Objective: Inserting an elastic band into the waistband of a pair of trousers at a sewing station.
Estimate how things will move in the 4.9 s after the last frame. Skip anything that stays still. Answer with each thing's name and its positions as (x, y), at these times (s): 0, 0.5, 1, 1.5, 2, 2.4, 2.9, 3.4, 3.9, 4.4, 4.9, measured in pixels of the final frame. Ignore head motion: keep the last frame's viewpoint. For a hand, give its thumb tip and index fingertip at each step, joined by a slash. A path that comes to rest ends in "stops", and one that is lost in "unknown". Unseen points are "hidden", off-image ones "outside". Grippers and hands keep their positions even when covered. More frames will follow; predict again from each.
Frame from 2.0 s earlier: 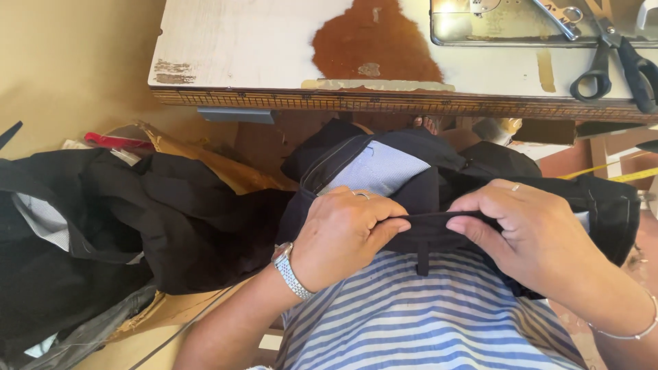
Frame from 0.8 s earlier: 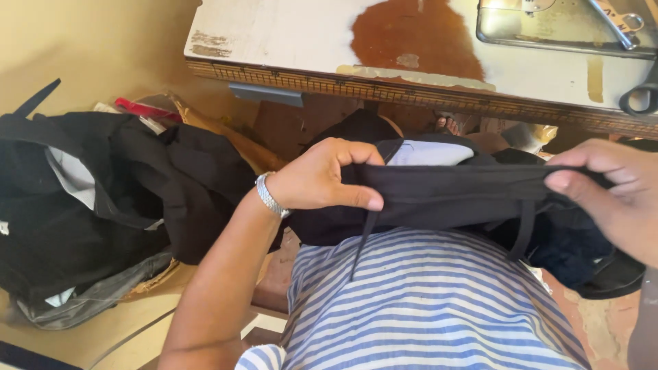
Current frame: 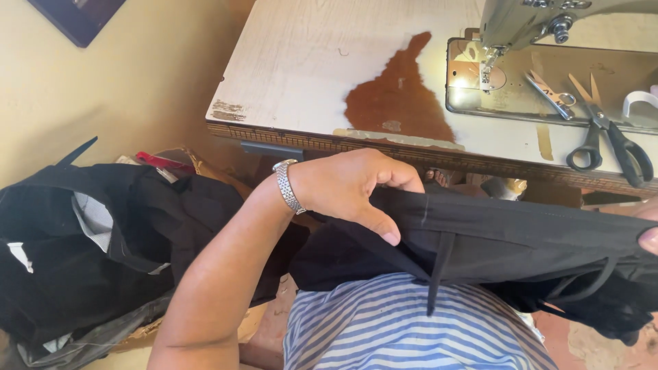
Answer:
black trousers: (478, 247) (486, 254) (474, 250) (468, 255) (458, 268) (452, 253) (461, 258) (461, 264) (458, 267) (452, 265) (447, 267)
small silver thread snips: (551, 96) (551, 96) (551, 96) (551, 96) (551, 96) (540, 84) (534, 91) (462, 223) (454, 227) (449, 230) (447, 229)
left hand: (401, 240)/(420, 208) (416, 150)/(420, 160) (415, 169)/(414, 156) (383, 199)/(380, 187) (408, 215)/(403, 211) (405, 218)/(406, 229) (406, 210)/(407, 227) (414, 214)/(407, 243) (417, 222)/(421, 240) (431, 233)/(429, 230) (433, 234)/(428, 233)

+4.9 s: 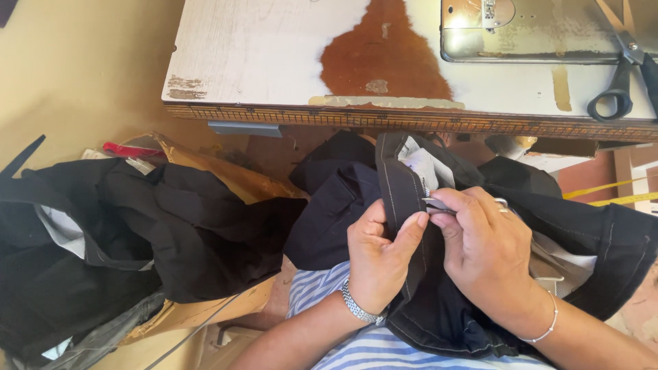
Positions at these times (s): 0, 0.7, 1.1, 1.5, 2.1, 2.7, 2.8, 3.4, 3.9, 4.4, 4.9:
black trousers: (440, 252) (438, 255) (441, 251) (445, 255) (441, 254) (438, 255) (439, 256) (434, 254) (435, 251) (426, 252) (428, 253)
small silver thread snips: (440, 207) (438, 207) (435, 206) (432, 213) (423, 214) (429, 217) (430, 216) (422, 214) (418, 216) (409, 217) (414, 221)
left hand: (423, 215)/(419, 214) (420, 218)/(419, 210) (418, 220)/(417, 209) (412, 221)/(418, 224) (407, 219)/(416, 221) (422, 223)/(418, 215) (421, 225)/(418, 217) (412, 224)/(414, 213) (404, 224)/(410, 220) (410, 225)/(411, 220) (414, 224)/(413, 221)
right hand: (440, 210)/(439, 195) (435, 215)/(432, 200) (435, 218)/(432, 197) (452, 208)/(439, 193) (451, 210)/(434, 196) (440, 212)/(434, 200) (440, 213)/(433, 201) (431, 218)/(427, 200) (437, 213)/(433, 196) (428, 215)/(430, 199) (434, 217)/(430, 202)

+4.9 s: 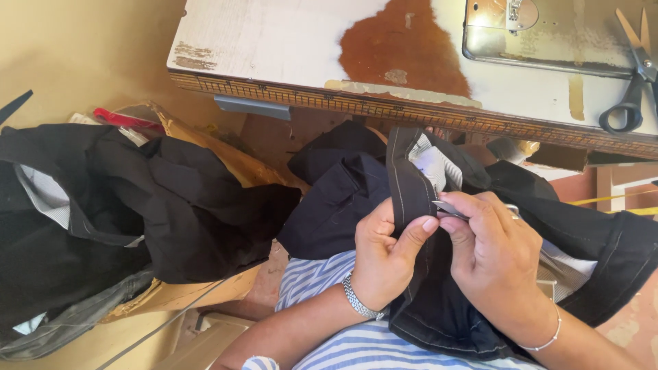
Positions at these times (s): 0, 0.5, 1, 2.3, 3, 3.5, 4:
black trousers: (442, 247) (442, 247) (451, 245) (445, 245) (440, 244) (460, 240) (477, 247)
small silver thread snips: (450, 210) (443, 201) (448, 203) (446, 200) (442, 203) (536, 75) hidden
left hand: (431, 217)/(429, 214) (426, 215)/(425, 208) (419, 214)/(426, 208) (431, 214)/(428, 208) (429, 219)/(428, 210) (373, 199)/(364, 218) (360, 226)/(362, 220)
right hand: (451, 211)/(447, 196) (443, 214)/(440, 192) (458, 204)/(446, 188) (443, 209)/(437, 192) (444, 203)/(440, 192) (547, 96)/(543, 68) unknown

